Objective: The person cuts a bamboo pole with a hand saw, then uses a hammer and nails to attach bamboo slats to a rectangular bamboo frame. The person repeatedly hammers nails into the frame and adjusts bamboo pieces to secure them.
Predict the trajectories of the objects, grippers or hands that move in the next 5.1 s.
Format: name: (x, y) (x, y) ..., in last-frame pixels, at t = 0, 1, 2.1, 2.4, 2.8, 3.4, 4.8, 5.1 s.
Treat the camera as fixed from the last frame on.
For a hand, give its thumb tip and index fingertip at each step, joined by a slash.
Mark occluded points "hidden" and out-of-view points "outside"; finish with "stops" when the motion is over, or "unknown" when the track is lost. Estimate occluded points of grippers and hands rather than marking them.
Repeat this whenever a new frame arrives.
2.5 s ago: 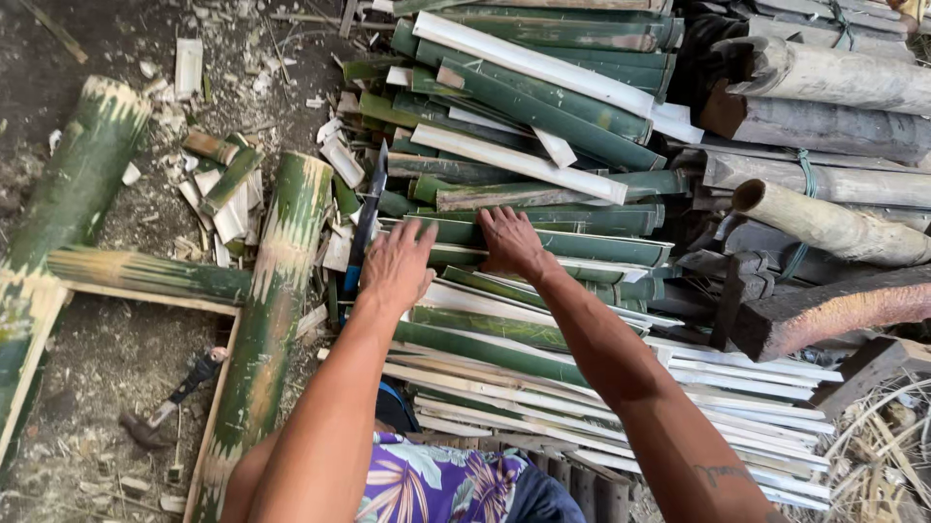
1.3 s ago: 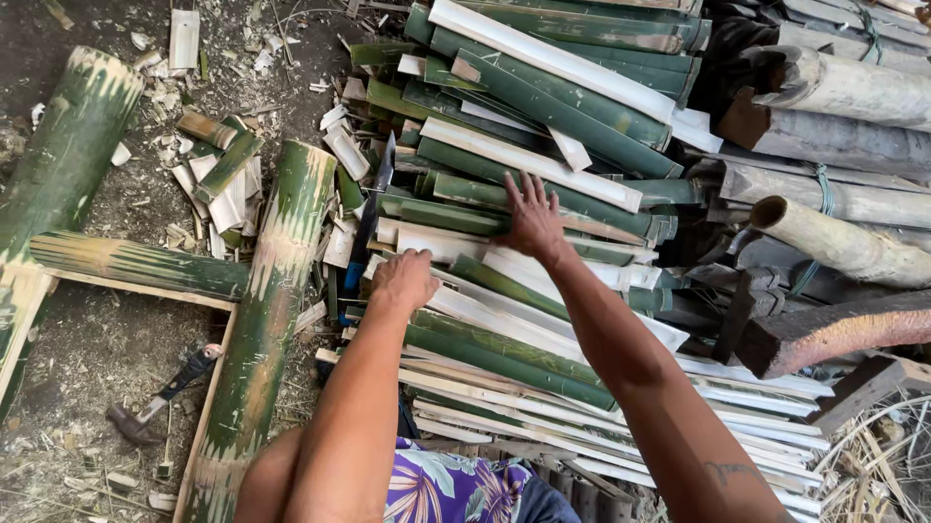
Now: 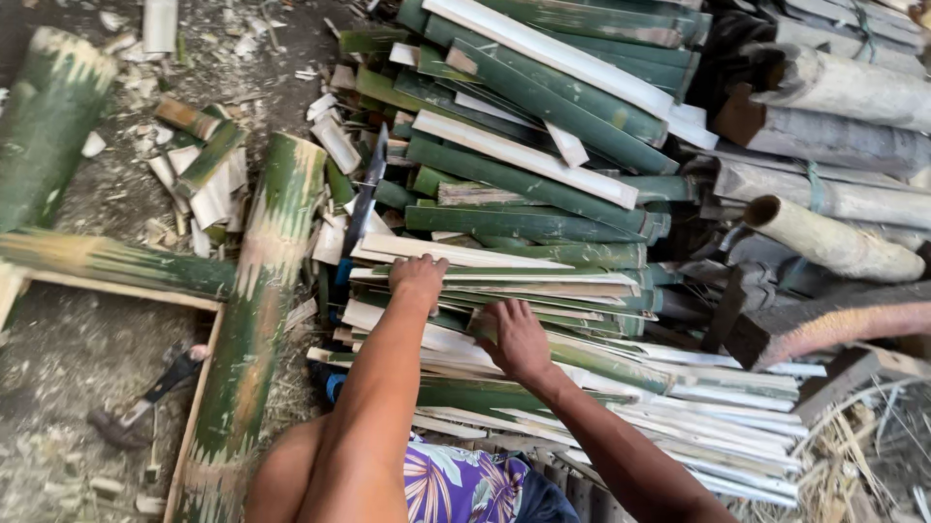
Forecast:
bundle of split bamboo slats: (502, 298) (511, 284) (487, 295) (455, 292) (227, 263) outside outside outside
left hand: (432, 306)/(441, 267) (445, 298)/(439, 293) (500, 308)/(474, 308) (434, 303)/(417, 310) (238, 284)/(209, 266) unknown
right hand: (479, 330)/(484, 305) (437, 238)/(453, 227) (475, 283)/(495, 256) (441, 288)/(448, 253) (265, 319)/(214, 197) outside outside outside

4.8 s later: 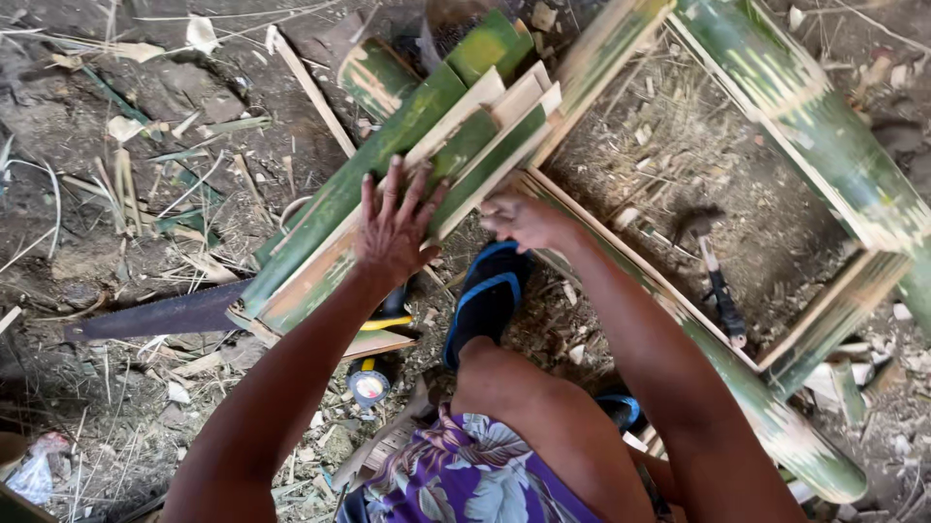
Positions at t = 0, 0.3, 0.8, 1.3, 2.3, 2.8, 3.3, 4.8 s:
bundle of split bamboo slats: (400, 182) (401, 188) (384, 180) (384, 180) (406, 187) (424, 193) (449, 222) (432, 206)
blue can with white rim: hidden hidden hidden hidden hidden (311, 231) (327, 223) (258, 201)
left hand: (437, 253)/(447, 182) (445, 256)/(459, 196) (510, 245)/(529, 201) (564, 220)/(569, 198) (384, 232)/(388, 221) (404, 240)/(368, 205) (314, 226)/(279, 215) (430, 247)/(410, 202)
right hand: (490, 228)/(485, 212) (565, 228)/(560, 220) (665, 250)/(652, 247) (713, 245)/(701, 243) (574, 245)/(569, 239) (559, 251)/(554, 246) (533, 245)/(533, 241) (508, 256)/(512, 240)

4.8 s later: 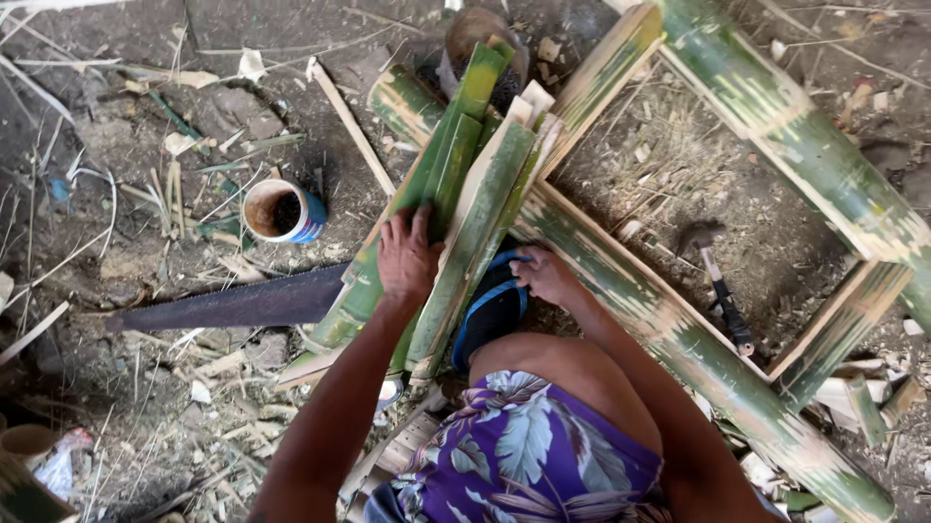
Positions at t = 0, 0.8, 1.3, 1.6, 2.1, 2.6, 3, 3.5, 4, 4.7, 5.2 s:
bundle of split bamboo slats: (444, 218) (452, 197) stops
claw hammer with black grip: (717, 283) (717, 283) (717, 283) (717, 283) (717, 283) (717, 283) (723, 278) (849, 509) (843, 519) outside (810, 489)
short green bamboo offcut: hidden hidden (791, 496) (791, 496) outside (766, 332) (750, 324) (798, 426) (809, 445) (811, 447) (820, 430)
left hand: (442, 249)/(424, 208) (645, 239)/(662, 219) (834, 459)/(839, 451) (767, 438)/(767, 432) (739, 447)/(734, 441) (754, 363)/(748, 341) (731, 344)/(735, 303) (764, 424)/(792, 396) (775, 443)/(802, 419) (770, 443)/(795, 418) (763, 424)/(800, 399)
right hand: (514, 267)/(517, 254) (791, 298)/(799, 276) (770, 473)/(768, 465) (763, 492)/(770, 493) outside (768, 387)/(778, 380) (730, 322)/(736, 313) (820, 502)/(812, 502) (820, 520)/(810, 518) outside (770, 474)/(771, 485)

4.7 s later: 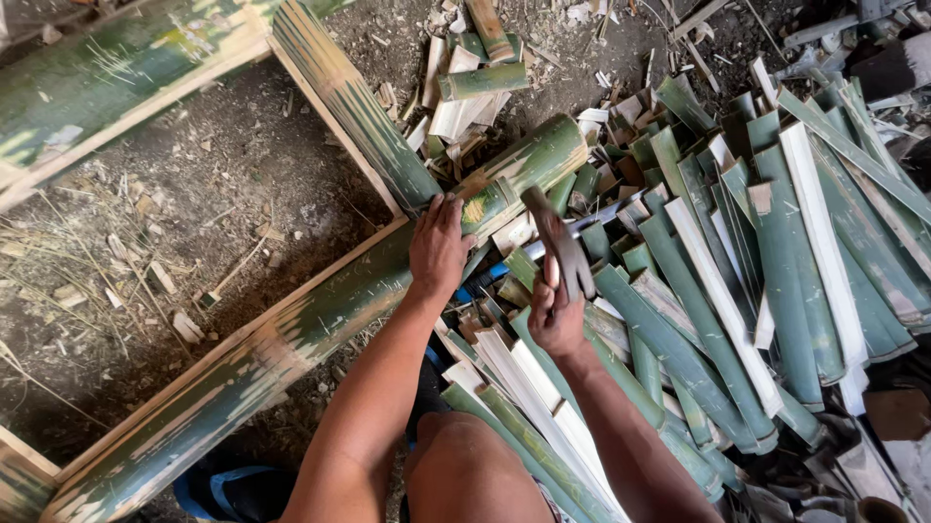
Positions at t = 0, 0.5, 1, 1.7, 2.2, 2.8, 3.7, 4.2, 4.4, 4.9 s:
claw hammer with black grip: (554, 261) (529, 220) (503, 205) (452, 185) (301, 329) (295, 376) (280, 399) (298, 360) stops
short green bamboo offcut: (483, 205) (457, 193) stops
left hand: (473, 237)/(454, 199) (442, 253)/(421, 207) (327, 313)/(284, 289) (243, 328)/(218, 301) outside outside outside outside outside outside
right hand: (539, 262)/(542, 237) (505, 252)/(517, 254) (460, 231)/(473, 228) (426, 224)/(445, 216) (286, 362)/(275, 351) (258, 419)/(248, 406) (237, 457)/(229, 442) (214, 496)/(210, 481) (202, 506)/(200, 493) (194, 507)/(198, 494)

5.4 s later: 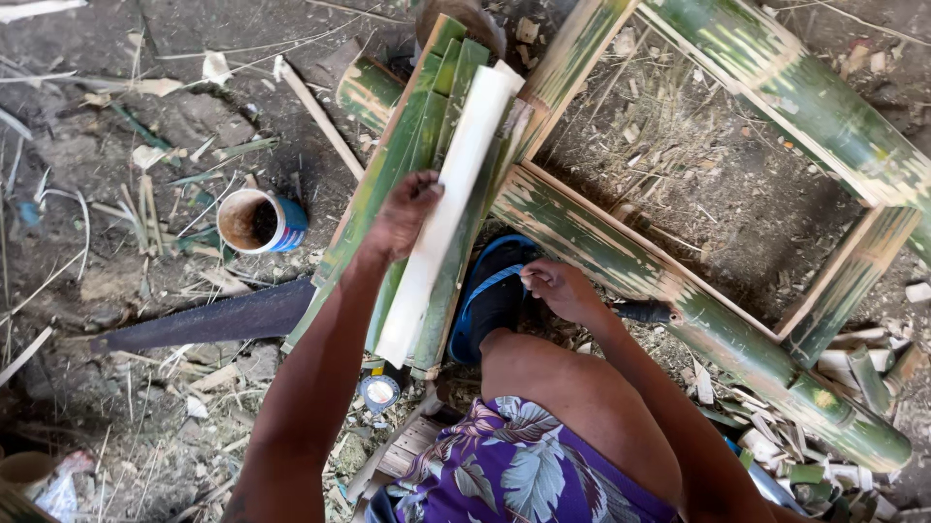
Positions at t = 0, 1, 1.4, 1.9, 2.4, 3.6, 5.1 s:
machete with blue handle: (764, 479) (764, 479) (764, 479) (764, 479) (764, 479) (760, 468) (836, 371)
bamboo slat with white inner face: (444, 215) (576, 102) (576, 104) (580, 101) (578, 107) (717, 244) (727, 334)
left hand: (442, 191)/(443, 176) (556, 126)/(574, 125) (545, 157)/(561, 162) (537, 166)/(549, 158) (536, 170)/(552, 168) (765, 307)/(753, 292) (783, 366)/(774, 347)
right hand: (528, 274)/(524, 274) (553, 145)/(555, 150) (615, 151)/(593, 146) (609, 157)/(589, 152) (609, 154)/(585, 151) (713, 421)/(718, 417) (783, 427)/(807, 424)

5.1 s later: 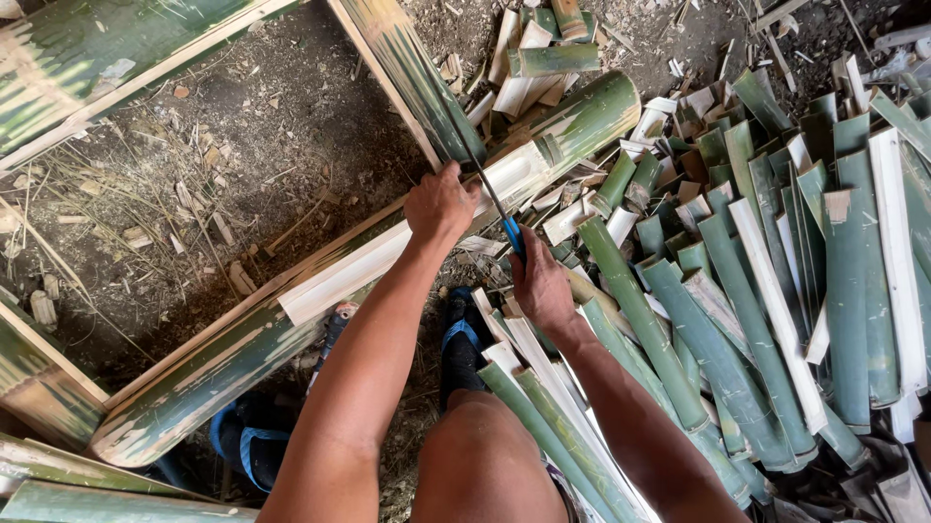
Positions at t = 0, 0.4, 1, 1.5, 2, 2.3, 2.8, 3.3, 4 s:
bundle of split bamboo slats: (102, 491) (102, 491) (102, 491) (102, 491) (102, 491) (102, 491) (102, 491) (102, 491) (167, 498)
machete with blue handle: (477, 167) (475, 166) (535, 132) (548, 119) (526, 151) (565, 112) (487, 143) (497, 185) (497, 185)
bamboo slat with white inner face: (415, 232) (418, 232) (511, 192) (530, 181) (500, 189) (550, 174) (348, 177) (76, 291) (43, 292)
left hand: (474, 188)/(454, 181) (443, 250)/(409, 196) (472, 288)/(462, 286) (466, 296)/(457, 277) (464, 276)/(449, 272) (459, 283)/(448, 269) (334, 246)/(303, 207) (118, 315)/(93, 304) outside
right hand: (513, 256)/(521, 227) (511, 248)/(519, 241) (540, 218)/(555, 205) (542, 217)/(563, 195) (531, 201)/(551, 178) (549, 213)/(569, 195) (510, 222)/(521, 183) (164, 368)/(167, 346) (117, 352)/(138, 333)

